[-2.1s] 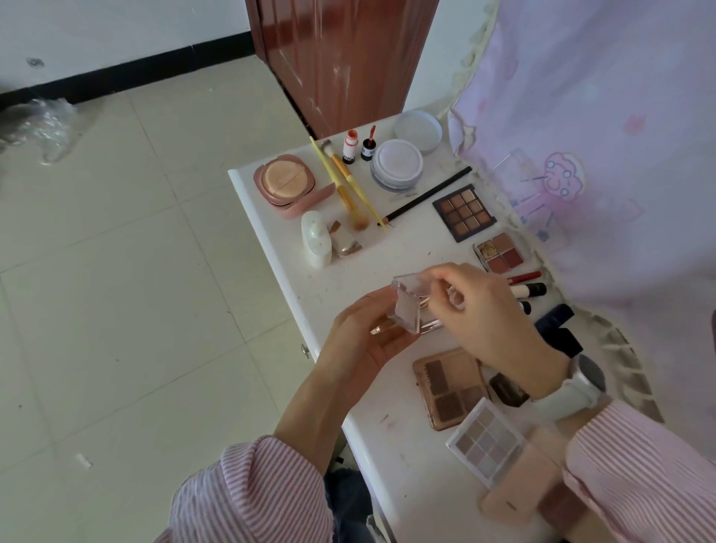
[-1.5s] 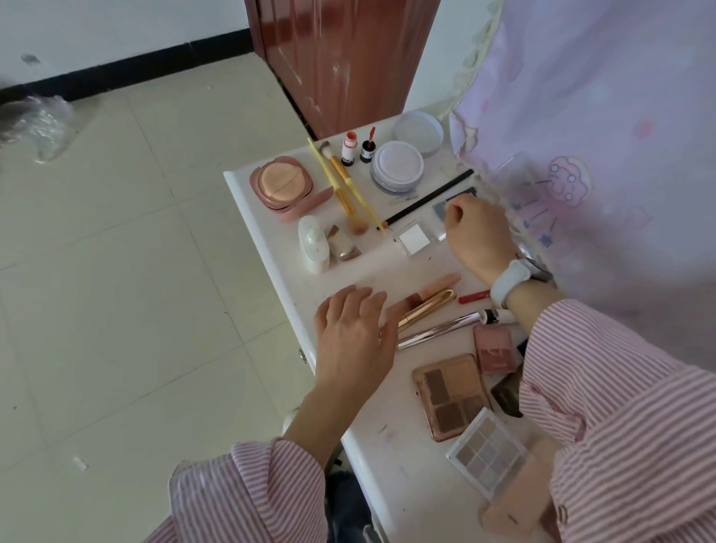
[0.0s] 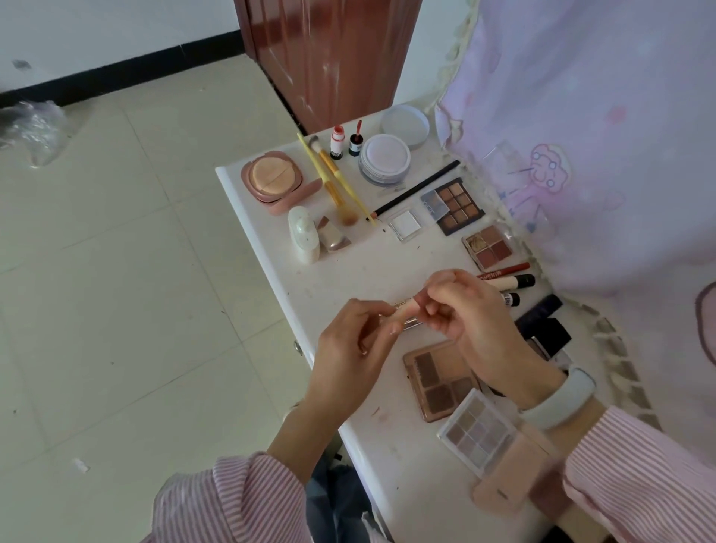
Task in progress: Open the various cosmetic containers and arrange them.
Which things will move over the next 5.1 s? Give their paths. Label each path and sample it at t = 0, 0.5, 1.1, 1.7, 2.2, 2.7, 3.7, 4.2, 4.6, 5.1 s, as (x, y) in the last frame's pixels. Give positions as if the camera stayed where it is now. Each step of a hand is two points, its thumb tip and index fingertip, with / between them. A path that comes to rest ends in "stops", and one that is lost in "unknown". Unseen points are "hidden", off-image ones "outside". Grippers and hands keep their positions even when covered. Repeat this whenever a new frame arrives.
peach lip gloss tube: (397, 317) (386, 328) (380, 322) (369, 319) (332, 291) (389, 237) (386, 242) stops
rose lip gloss cap with applicator: (423, 299) (414, 318) (414, 321) (425, 306) (491, 237) (443, 228) (398, 243) stops
gold mascara: (409, 303) (409, 303) (409, 303) (409, 303) (409, 303) (409, 303) (409, 303) (398, 312) (419, 286) (420, 347)
left hand: (400, 317)/(396, 308) (364, 314)/(378, 337) (362, 300)/(346, 322) (346, 292)/(338, 319) (335, 311)/(352, 300) (391, 235)/(389, 230) (375, 266)/(363, 245) (356, 313)/(356, 297) (363, 316)/(360, 293) (386, 314)/(371, 349)
right hand: (425, 288)/(426, 294) (429, 299)/(413, 308) (429, 289)/(426, 304) (430, 304)/(419, 304) (502, 256)/(488, 244) (432, 235)/(434, 232) (404, 253)/(407, 236) (396, 316)/(391, 301) (408, 286)/(408, 276) (441, 308)/(430, 332)

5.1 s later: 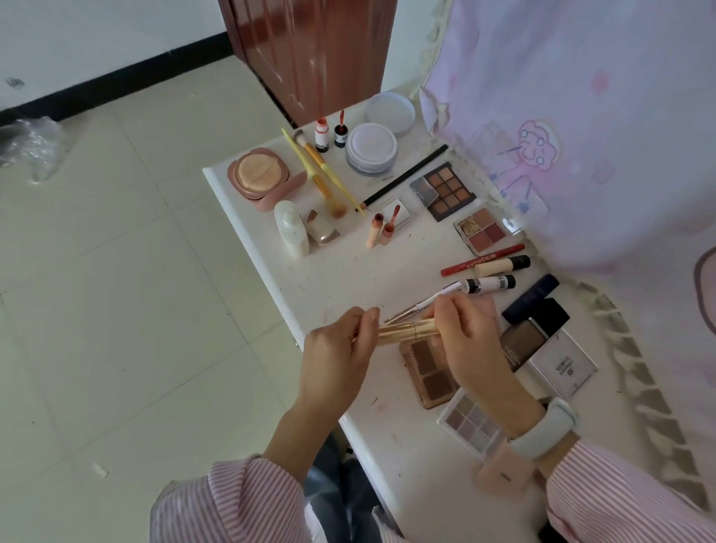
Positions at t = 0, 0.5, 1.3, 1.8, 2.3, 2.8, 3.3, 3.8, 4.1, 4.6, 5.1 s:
gold mascara: (405, 331) (395, 347) (382, 322) (391, 321) (399, 313) (396, 285) (485, 245) (450, 201) stops
left hand: (375, 302)/(364, 339) (372, 321)/(379, 362) (343, 297)/(332, 341) (349, 296)/(351, 324) (372, 328)/(382, 317) (382, 321)/(386, 314) (359, 298)/(361, 283) (361, 315)/(349, 293) stops
right hand: (431, 293)/(422, 318) (423, 306)/(407, 300) (403, 299)/(392, 288) (416, 282)/(404, 294) (426, 274)/(430, 293) (417, 303)/(407, 287) (467, 253)/(456, 255) (441, 210)/(437, 209) (436, 215)/(437, 214) stops

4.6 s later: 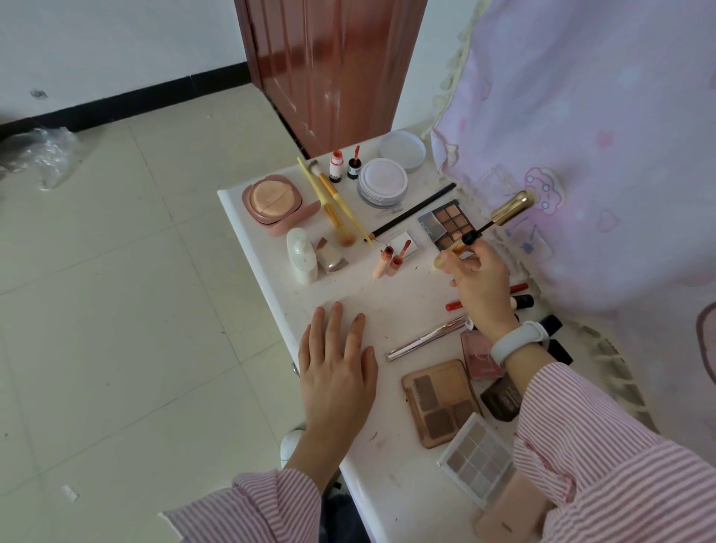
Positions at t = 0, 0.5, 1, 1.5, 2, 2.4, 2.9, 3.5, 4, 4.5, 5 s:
red eyeliner pen: (517, 288) (517, 288) (517, 288) (517, 288) (517, 288) (517, 288) (517, 288) (517, 288) (517, 288) (476, 301) (467, 300)
right hand: (444, 250)/(446, 251) (441, 254)/(442, 252) (447, 253)/(447, 254) (437, 259)/(439, 255) (433, 263)/(437, 255) (432, 261)/(438, 252) (434, 258)/(437, 256) (432, 262)/(436, 258) (430, 262)/(438, 254) (476, 303)/(476, 294) (462, 301)/(471, 298)

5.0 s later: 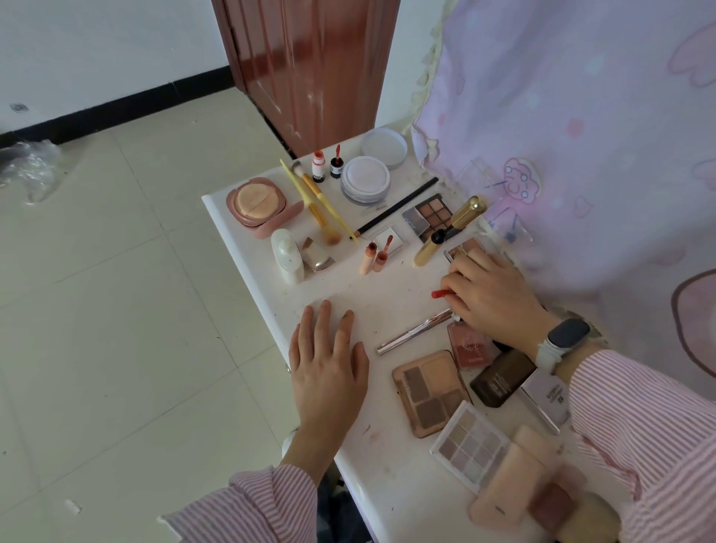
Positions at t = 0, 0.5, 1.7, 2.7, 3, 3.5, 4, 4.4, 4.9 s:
red eyeliner pen: (452, 291) (424, 332) (388, 360) (373, 306) (354, 294) (349, 281) stops
red eyeliner cap: (440, 293) (391, 350) (370, 370) (357, 336) (354, 328) (349, 313) (345, 298) stops
slim silver mascara tube: (426, 325) (426, 325) (426, 325) (426, 325) (426, 325) (426, 325) (397, 350) (406, 350) (400, 356)
silver mascara cap with black wand: (387, 346) (387, 346) (387, 346) (387, 346) (387, 346) (387, 346) (392, 363) (392, 363) (380, 354)
left hand: (354, 341)/(342, 319) (397, 352)/(402, 337) (373, 365)/(383, 355) (307, 353)/(323, 299) (350, 330)/(354, 298) (353, 309)/(359, 298) (355, 340)/(354, 318) (395, 362)/(388, 354) (387, 356)/(373, 353)
right hand: (448, 293)/(457, 289) (424, 327)/(421, 326) (396, 339)/(388, 346) (400, 309)/(397, 298) (386, 299)/(384, 292) (412, 318)/(404, 310) (411, 331)/(406, 331) (424, 342)/(419, 336) (404, 352)/(393, 343)

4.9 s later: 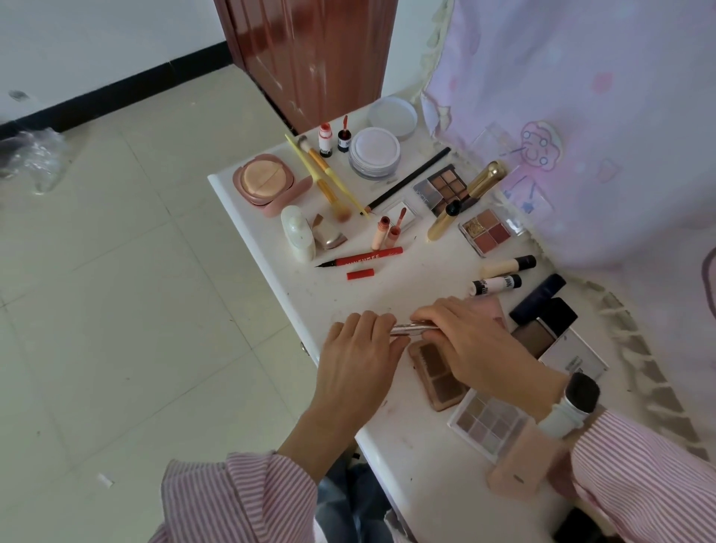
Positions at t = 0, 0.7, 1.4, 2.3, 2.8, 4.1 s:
slim silver mascara tube: (418, 329) (410, 330) (400, 326) (396, 286) (343, 274) (343, 277)
silver mascara cap with black wand: (395, 330) (385, 335) (349, 342) (303, 301) (317, 286) (318, 288)
left hand: (403, 332)/(388, 330) (386, 325)/(380, 337) (343, 322)/(344, 342) (316, 306)/(316, 299) (323, 289)/(319, 282) (386, 354)/(382, 331)
right hand: (420, 327)/(408, 318) (416, 300)/(402, 308) (414, 332)/(414, 326) (390, 298)/(391, 286) (346, 281)/(346, 269) (528, 267)/(518, 252)

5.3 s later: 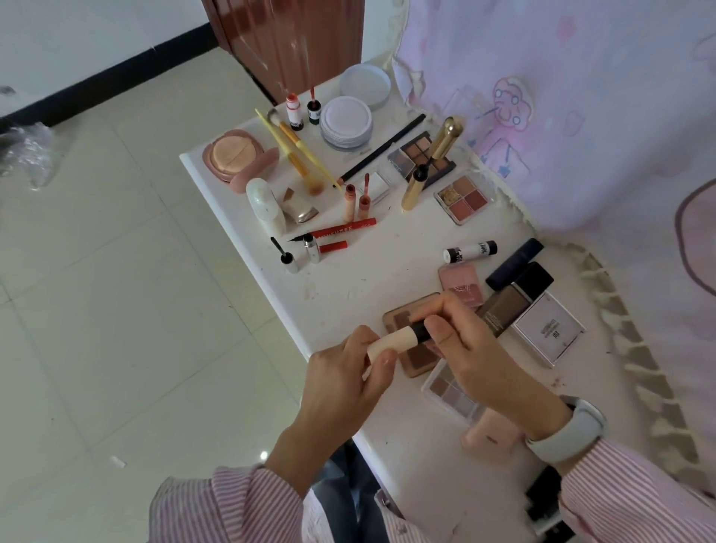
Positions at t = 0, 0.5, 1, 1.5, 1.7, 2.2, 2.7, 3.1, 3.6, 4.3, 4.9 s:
cream lip tint tube: (392, 343) (376, 323) (370, 323) (362, 288) (378, 258) (377, 238) stops
black lip tint cap with applicator: (422, 330) (406, 310) (407, 314) (443, 257) (412, 238) (394, 233) stops
white lip tint tube with black base: (458, 254) (458, 254) (458, 254) (458, 254) (458, 254) (458, 254) (458, 254) (465, 248) (398, 323) (373, 329) (302, 303)
black and white lip tint cap with applicator: (487, 249) (487, 249) (487, 249) (487, 249) (487, 249) (487, 249) (491, 247) (494, 247) (423, 310) (398, 319) (399, 285)
left hand: (392, 334)/(378, 345) (364, 318)/(361, 358) (358, 320)/(367, 347) (375, 302)/(374, 286) (382, 270)/(375, 253) (374, 239)/(364, 232) (378, 279)/(370, 267) (380, 304)/(376, 289) (391, 310)/(386, 323) (361, 318)/(358, 344) (307, 303)/(320, 301)
right hand: (421, 318)/(408, 322) (405, 312)/(393, 283) (395, 320)/(381, 303) (434, 262)/(433, 251) (405, 245)/(412, 229) (393, 232)/(398, 218) (478, 254)/(466, 230) (492, 248)/(491, 233) (410, 299)/(407, 315) (395, 302)/(375, 297) (392, 285)/(384, 281)

